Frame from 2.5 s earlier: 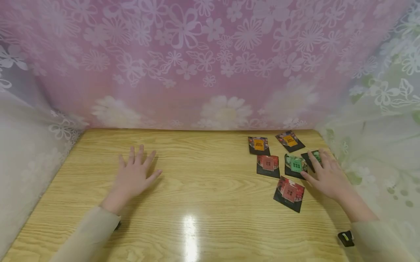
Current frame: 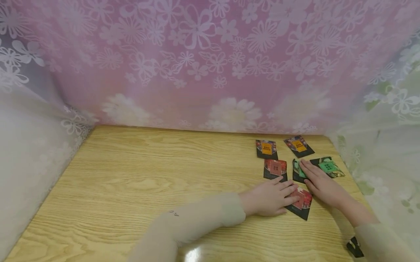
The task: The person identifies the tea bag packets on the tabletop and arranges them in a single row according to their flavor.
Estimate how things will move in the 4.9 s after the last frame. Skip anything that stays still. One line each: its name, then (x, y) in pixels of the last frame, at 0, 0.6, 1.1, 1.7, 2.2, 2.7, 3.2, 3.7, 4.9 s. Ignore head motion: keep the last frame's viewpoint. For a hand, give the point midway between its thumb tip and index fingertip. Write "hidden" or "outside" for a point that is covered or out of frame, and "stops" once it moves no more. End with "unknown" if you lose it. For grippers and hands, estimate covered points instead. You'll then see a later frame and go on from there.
red tea bag packet: (299, 202) (298, 202) (284, 203) (265, 198) (246, 188) (223, 176) (203, 168) (182, 161) (149, 157)
left hand: (298, 205) (299, 207) (285, 204) (266, 198) (248, 189) (225, 179) (206, 172) (186, 166) (153, 161)

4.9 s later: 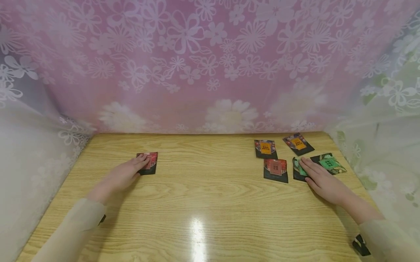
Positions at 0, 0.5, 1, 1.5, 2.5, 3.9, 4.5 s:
red tea bag packet: (147, 163) (143, 164) (142, 164) stops
left hand: (151, 167) (148, 165) (152, 164) (151, 163) (200, 156) (277, 172) (282, 175)

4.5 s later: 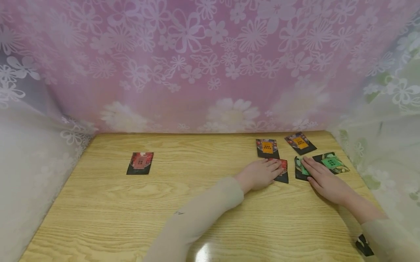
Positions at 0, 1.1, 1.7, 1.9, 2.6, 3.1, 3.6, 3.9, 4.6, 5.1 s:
red tea bag packet: (277, 170) (239, 176) (214, 172) (207, 171) (187, 166) (177, 163) stops
left hand: (284, 175) (244, 178) (218, 175) (211, 174) (192, 168) (182, 166) stops

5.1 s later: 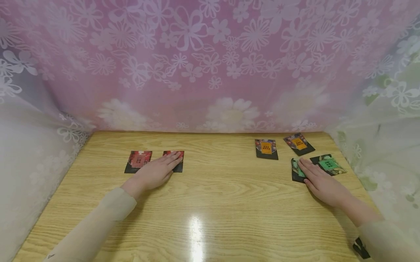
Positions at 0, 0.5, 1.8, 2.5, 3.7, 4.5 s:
green tea bag packet: (303, 170) (291, 175) (242, 176) (221, 166) hidden (206, 162)
right hand: (304, 170) (292, 175) (241, 175) (220, 166) unknown

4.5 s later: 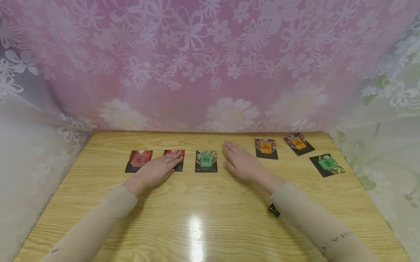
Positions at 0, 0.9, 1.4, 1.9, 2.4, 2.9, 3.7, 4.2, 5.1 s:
green tea bag packet: (327, 164) (327, 164) (326, 164) (322, 167) (305, 174) (270, 177) (242, 177) (242, 176) (236, 170)
right hand: (228, 153) (307, 154) (324, 159) (319, 165) (300, 174) (267, 179) (242, 179) (245, 175) (245, 170)

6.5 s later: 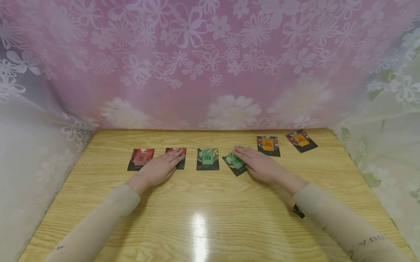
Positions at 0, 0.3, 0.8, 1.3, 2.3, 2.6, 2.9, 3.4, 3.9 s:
orange and purple tea bag packet: (268, 146) (268, 146) (268, 146) (268, 146) (268, 146) (268, 146) (268, 146) (269, 147) (270, 154)

